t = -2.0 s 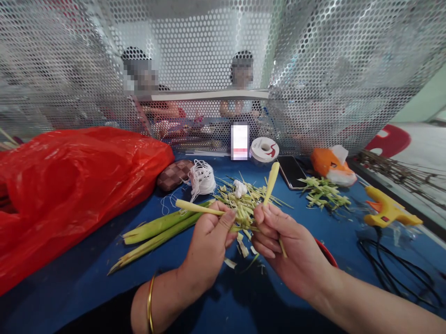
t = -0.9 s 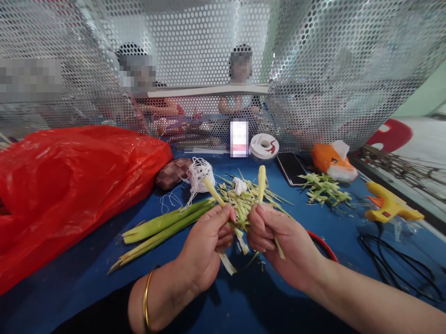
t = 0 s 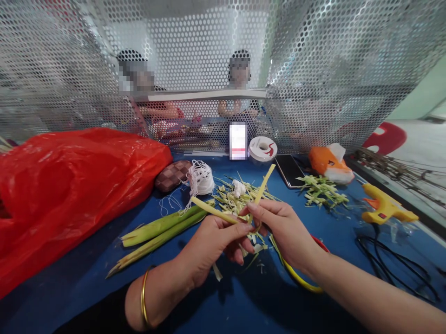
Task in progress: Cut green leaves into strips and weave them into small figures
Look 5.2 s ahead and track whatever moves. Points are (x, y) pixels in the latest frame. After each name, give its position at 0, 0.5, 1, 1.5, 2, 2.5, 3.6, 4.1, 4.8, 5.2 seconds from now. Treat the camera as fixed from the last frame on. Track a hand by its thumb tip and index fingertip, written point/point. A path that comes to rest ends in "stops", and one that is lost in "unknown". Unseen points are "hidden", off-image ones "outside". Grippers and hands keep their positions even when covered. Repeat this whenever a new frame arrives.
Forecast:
pale green woven leaf-strip figure: (249, 223) (248, 229) (246, 219) (258, 255) (261, 262) (265, 265) (238, 210) (237, 209) (237, 213) (233, 207)
left hand: (254, 223)/(257, 238) (257, 233)/(253, 243) (250, 214)/(247, 235) (273, 248)/(273, 271) (276, 263)/(277, 281) (279, 264)/(281, 281) (246, 217)/(248, 205) (244, 214)/(248, 206) (242, 216)/(243, 205) (238, 213)/(246, 207)
right hand: (247, 204)/(242, 217) (248, 208)/(246, 224) (248, 206)/(245, 218) (240, 227)/(240, 232) (240, 229)/(248, 241) (236, 226)/(238, 235) (230, 231)/(231, 238) (232, 230)/(222, 233) (231, 241)/(235, 262) (243, 209)/(240, 208)

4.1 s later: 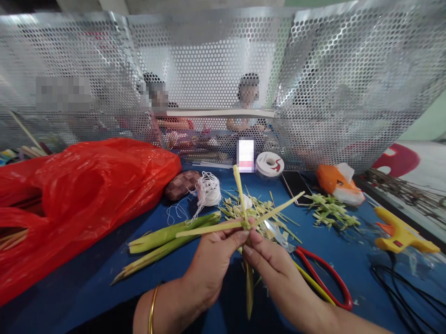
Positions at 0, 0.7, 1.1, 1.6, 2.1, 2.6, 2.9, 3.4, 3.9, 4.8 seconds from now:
pale green woven leaf-strip figure: (246, 224) (246, 227) (242, 221) (247, 233) (252, 242) (255, 247) (262, 267) (264, 272) (252, 239) (239, 266)
left hand: (253, 229)/(257, 221) (251, 231)/(252, 219) (248, 228)/(256, 222) (254, 232)/(253, 232) (257, 246)/(260, 253) (258, 243)/(262, 256) (269, 265)/(275, 284) (268, 286)/(261, 311) (255, 234)/(262, 249) (248, 266)/(244, 270)
right hand: (241, 244)/(230, 247) (239, 256)/(243, 279) (253, 224)/(249, 222) (273, 206)/(276, 196) (257, 223)/(260, 236) (258, 222)/(269, 243) (257, 242)/(258, 247) (253, 246)/(260, 257) (271, 223)/(262, 216) (252, 293)/(252, 309)

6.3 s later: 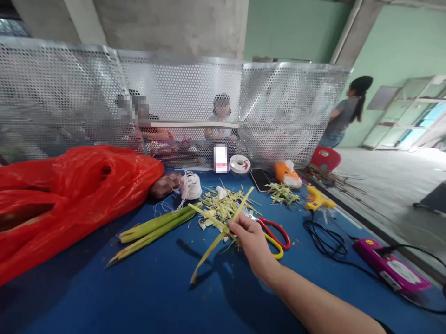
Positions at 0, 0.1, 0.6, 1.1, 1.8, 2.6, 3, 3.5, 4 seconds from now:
pale green woven leaf-strip figure: (226, 229) (226, 230) (222, 232) (231, 224) (229, 245) (219, 228) (218, 230) (220, 218) (217, 222)
right hand: (227, 221)/(229, 232) (226, 221)/(229, 231) (222, 225)/(226, 235) (232, 216)/(235, 227) (228, 224)/(230, 234) (212, 246)/(210, 260) (215, 250)/(223, 271) (226, 226)/(227, 247) (226, 227)/(232, 250)

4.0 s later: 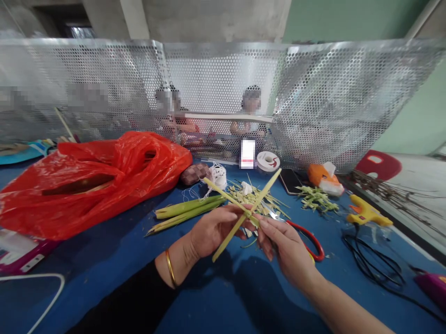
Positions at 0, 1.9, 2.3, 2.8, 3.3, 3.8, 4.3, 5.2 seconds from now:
pale green woven leaf-strip figure: (248, 213) (235, 223) (247, 236) (251, 239) (240, 229) (250, 234) stops
left hand: (239, 216)/(253, 209) (240, 212)/(244, 216) (251, 223)/(256, 230) (255, 226)/(261, 233) (243, 216)/(249, 221) (259, 226)/(262, 241) (256, 229)/(258, 239) (257, 231)/(261, 232)
right hand: (258, 220)/(261, 244) (244, 255)/(231, 247) (256, 237)/(250, 241) (254, 227)/(257, 233) (256, 241)/(242, 237) (258, 226)/(262, 240) (252, 225)/(254, 229) (258, 222)/(260, 226)

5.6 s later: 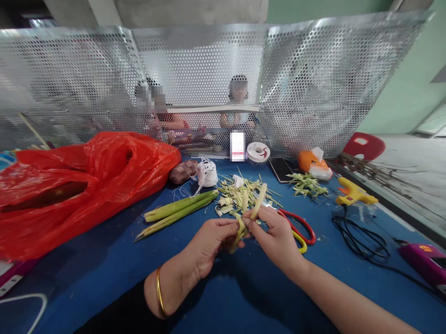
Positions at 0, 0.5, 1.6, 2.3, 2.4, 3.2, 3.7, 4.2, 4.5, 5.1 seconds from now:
pale green woven leaf-strip figure: (243, 226) (240, 225) (238, 221) (241, 221) (240, 224) (246, 231) (237, 218) (237, 218) (239, 222) (239, 227)
left hand: (247, 225)/(248, 231) (241, 225)/(245, 230) (237, 222)/(240, 223) (239, 217)/(242, 224) (239, 216)/(242, 223) (249, 226)/(253, 232) (236, 215)/(241, 218) (232, 212)/(240, 215) (241, 214)/(249, 226) (243, 217)/(250, 228)
right hand: (247, 218)/(245, 226) (261, 205)/(250, 209) (254, 215)/(255, 224) (250, 218)/(254, 227) (247, 219)/(249, 229) (248, 215)/(249, 217) (249, 216)/(245, 217) (249, 213)/(249, 214) (245, 219)/(245, 223) (245, 221)/(247, 224)

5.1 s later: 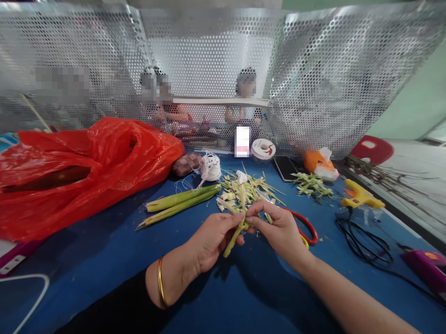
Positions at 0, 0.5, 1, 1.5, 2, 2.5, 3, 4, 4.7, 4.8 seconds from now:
pale green woven leaf-strip figure: (242, 222) (244, 221) (247, 223) (242, 208) (237, 207) (237, 205) (235, 211) (250, 231) (265, 265) (265, 265)
left hand: (247, 213)/(253, 224) (248, 212)/(253, 226) (248, 210)/(258, 222) (249, 210)/(255, 213) (243, 207)/(243, 211) (243, 205)/(242, 205) (245, 209)/(235, 212) (257, 227)/(260, 244) (277, 263)/(277, 290) (280, 268)/(283, 293)
right hand: (249, 217)/(250, 220) (247, 212)/(250, 207) (261, 199)/(258, 202) (232, 226)/(232, 238) (229, 243)/(235, 262) (254, 215)/(254, 212) (251, 221)/(262, 238) (247, 210)/(256, 229) (246, 222)/(254, 236) (246, 220)/(256, 237)

